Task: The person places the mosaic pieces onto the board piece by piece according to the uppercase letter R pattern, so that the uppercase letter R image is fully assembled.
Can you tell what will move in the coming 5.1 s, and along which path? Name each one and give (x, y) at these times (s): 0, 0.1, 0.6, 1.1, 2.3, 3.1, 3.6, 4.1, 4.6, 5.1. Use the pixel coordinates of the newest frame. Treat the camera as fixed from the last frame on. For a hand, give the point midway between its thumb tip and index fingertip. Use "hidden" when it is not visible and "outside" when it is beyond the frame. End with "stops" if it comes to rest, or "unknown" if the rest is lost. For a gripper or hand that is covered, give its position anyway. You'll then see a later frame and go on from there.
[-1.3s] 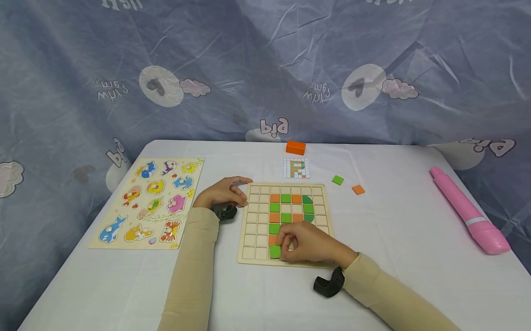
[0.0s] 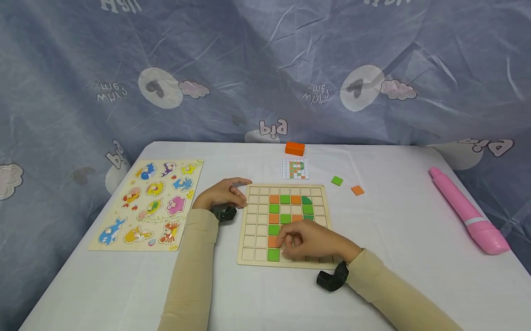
orange square tile: (358, 190) (358, 190) (358, 190) (358, 190) (358, 190) (357, 190) (356, 197) (344, 214) (326, 235) (317, 253)
right hand: (288, 251) (290, 247) (315, 215) (349, 190) (371, 188) (367, 191) (365, 200) (355, 217) (336, 238) (327, 257)

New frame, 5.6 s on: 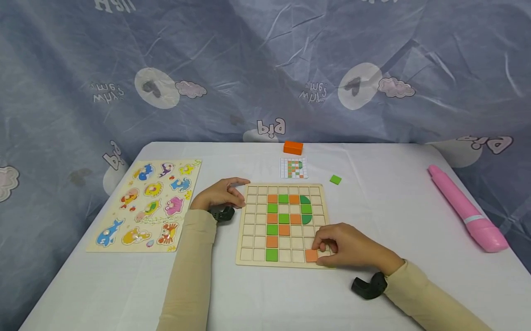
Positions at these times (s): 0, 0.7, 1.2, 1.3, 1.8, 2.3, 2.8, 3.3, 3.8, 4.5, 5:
green square tile: (335, 179) (335, 179) (335, 179) (335, 179) (335, 179) (335, 179) (335, 179) (335, 179) (337, 181) (329, 192) (317, 210)
right hand: (323, 260) (322, 257) (328, 236) (332, 230) (348, 201) (350, 180) (346, 177) (343, 179) (346, 182) (340, 195) (327, 213)

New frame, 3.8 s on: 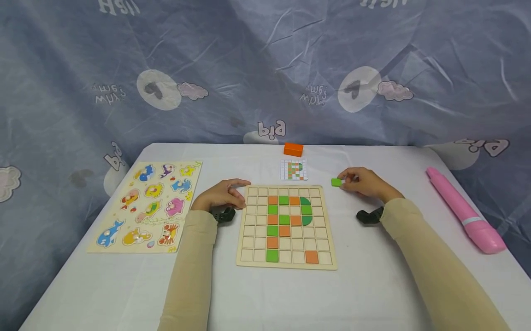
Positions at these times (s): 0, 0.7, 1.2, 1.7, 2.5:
green square tile: (337, 182) (329, 193) (317, 210) (307, 223) hidden
right hand: (346, 183) (340, 196) (328, 213) (317, 227) unknown

